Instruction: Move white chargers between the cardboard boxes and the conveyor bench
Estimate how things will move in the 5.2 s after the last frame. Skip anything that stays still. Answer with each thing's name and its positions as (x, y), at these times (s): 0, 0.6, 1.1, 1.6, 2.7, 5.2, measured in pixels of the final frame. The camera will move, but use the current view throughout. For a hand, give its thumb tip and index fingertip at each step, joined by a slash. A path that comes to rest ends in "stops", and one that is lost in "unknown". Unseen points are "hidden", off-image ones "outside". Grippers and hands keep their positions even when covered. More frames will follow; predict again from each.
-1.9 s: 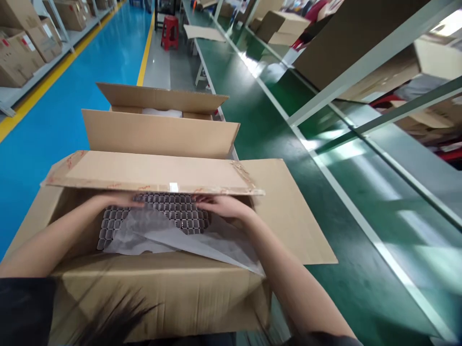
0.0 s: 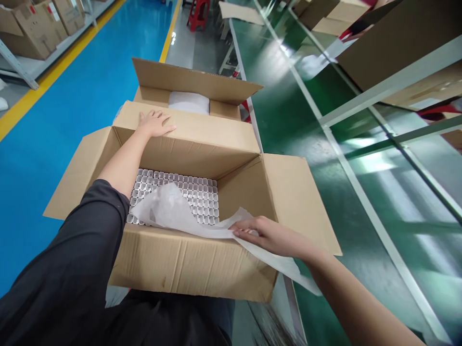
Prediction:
open cardboard box with taped flap: (188, 197) (178, 192) stops
white foam sheet: (202, 223) (199, 219) (185, 227) (183, 201) (171, 202) (177, 194)
left hand: (175, 125)/(168, 116) (177, 198)/(171, 203) (163, 246)/(166, 233) (151, 182)/(152, 182) (150, 178)/(147, 175) unknown
right hand: (232, 229)/(230, 238) (240, 204)/(237, 207) (238, 209)/(228, 202) (231, 193)/(227, 191) (210, 199)/(207, 197) (210, 216)/(202, 208)

